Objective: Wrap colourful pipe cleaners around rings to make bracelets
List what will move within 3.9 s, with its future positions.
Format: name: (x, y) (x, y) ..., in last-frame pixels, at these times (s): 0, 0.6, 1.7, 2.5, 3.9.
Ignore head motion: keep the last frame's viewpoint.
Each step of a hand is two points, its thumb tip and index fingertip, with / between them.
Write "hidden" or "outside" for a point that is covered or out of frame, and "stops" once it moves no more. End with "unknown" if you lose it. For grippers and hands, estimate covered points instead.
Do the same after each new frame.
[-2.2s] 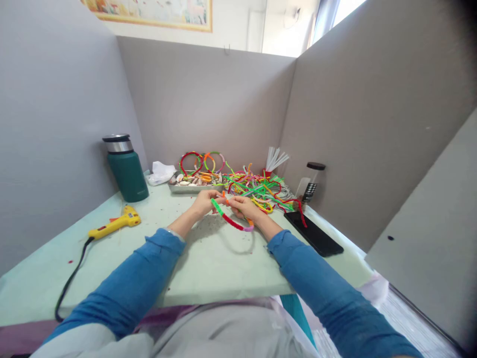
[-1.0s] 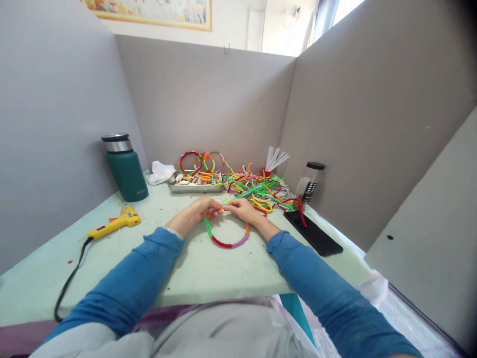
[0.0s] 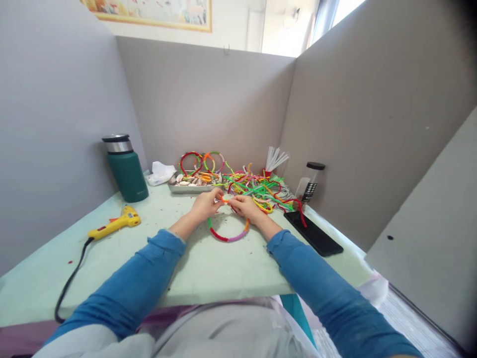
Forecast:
left hand: (224, 204)/(224, 196) (223, 200)/(224, 200) (223, 200)/(224, 201) (224, 204)/(220, 211) (219, 208)/(225, 200)

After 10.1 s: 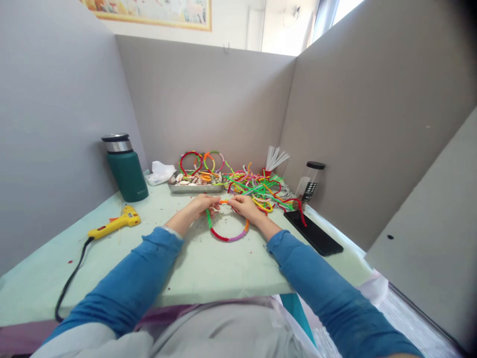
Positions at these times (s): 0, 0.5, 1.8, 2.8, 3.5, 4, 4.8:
multicoloured pipe-cleaner-wrapped ring: (225, 240) (225, 239) (226, 239) (236, 221) (236, 227) stops
right hand: (229, 202)/(230, 207) (229, 201)/(230, 207) (233, 194)/(232, 205) (242, 191)/(241, 191) (237, 195)/(237, 195) stops

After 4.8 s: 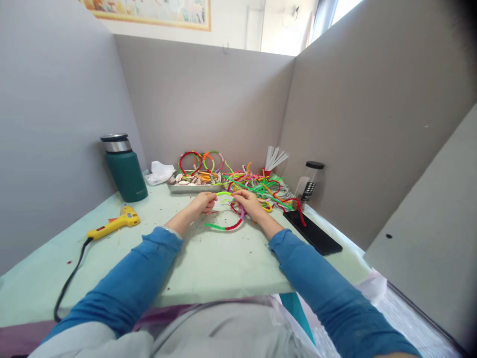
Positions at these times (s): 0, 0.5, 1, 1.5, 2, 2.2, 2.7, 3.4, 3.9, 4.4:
multicoloured pipe-cleaner-wrapped ring: (233, 228) (237, 224) (233, 217) (231, 229) (233, 231) (233, 232) (233, 234) (233, 235) (234, 239) (234, 239)
pale pink pipe cleaner: hidden hidden hidden hidden hidden hidden hidden (249, 179) (221, 186) (217, 195)
left hand: (218, 195)/(217, 200) (217, 198)/(217, 199) (211, 195)/(212, 197) (216, 200)/(216, 202) (218, 202)/(220, 206) (217, 202)/(219, 206) (218, 202)/(220, 206) (221, 204)/(221, 207) (224, 199)/(223, 200) (209, 185)/(212, 186)
right hand: (235, 196)/(234, 196) (242, 188)/(240, 194) (257, 181)/(253, 187) (258, 182)/(254, 188) (247, 196)/(246, 200) (256, 193)/(254, 194) (253, 196)/(255, 199) (259, 181)/(257, 185) (237, 191)/(235, 196) (229, 200)/(228, 205)

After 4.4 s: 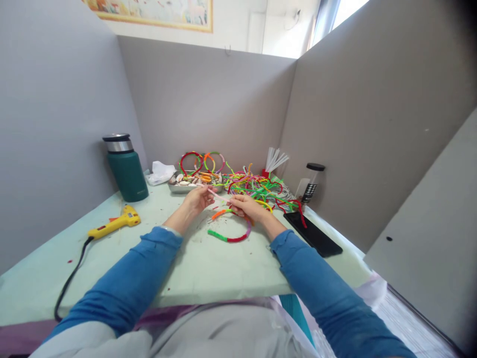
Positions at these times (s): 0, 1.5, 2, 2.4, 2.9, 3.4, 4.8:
left hand: (210, 186)/(212, 187) (193, 181)/(195, 181) (225, 200)/(229, 196) (227, 202)/(226, 202) (216, 197)/(217, 198) (219, 200)/(219, 203) (221, 203)/(221, 204)
right hand: (230, 201)/(229, 205) (236, 198)/(236, 202) (230, 199)/(229, 202) (229, 201)/(229, 205) (233, 211)/(237, 211) (240, 200)/(237, 199) (235, 204)/(230, 206)

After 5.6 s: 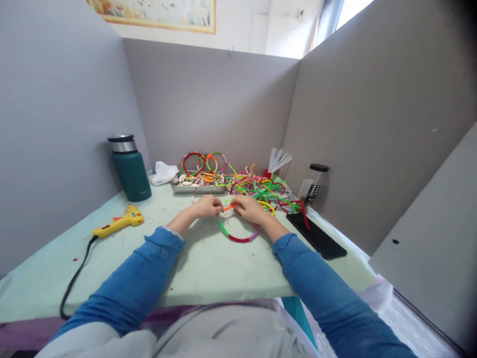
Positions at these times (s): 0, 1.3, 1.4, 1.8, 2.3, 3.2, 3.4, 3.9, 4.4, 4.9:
multicoloured pipe-cleaner-wrapped ring: (239, 240) (236, 244) (234, 242) (231, 241) (228, 240) (227, 241) (224, 235) (224, 239) (227, 239) (231, 245)
pale pink pipe cleaner: (223, 209) (228, 203) (228, 203) (229, 202) (229, 199) (230, 199) (229, 198) (229, 200) (229, 199) (225, 204)
left hand: (224, 209)/(222, 215) (229, 204)/(228, 204) (231, 205)/(227, 204) (232, 201)/(229, 201) (231, 200)/(228, 199) (228, 199)/(226, 200) (230, 200)/(227, 201) (231, 200)/(228, 201) (226, 200)/(225, 201) (225, 203)/(224, 205)
right hand: (235, 207)/(230, 207) (230, 203)/(231, 207) (231, 201)/(232, 205) (230, 202)/(229, 203) (230, 202)/(230, 201) (234, 198)/(234, 198) (236, 196)/(236, 196) (232, 199)/(234, 199) (232, 200)/(233, 200) (230, 208)/(228, 209)

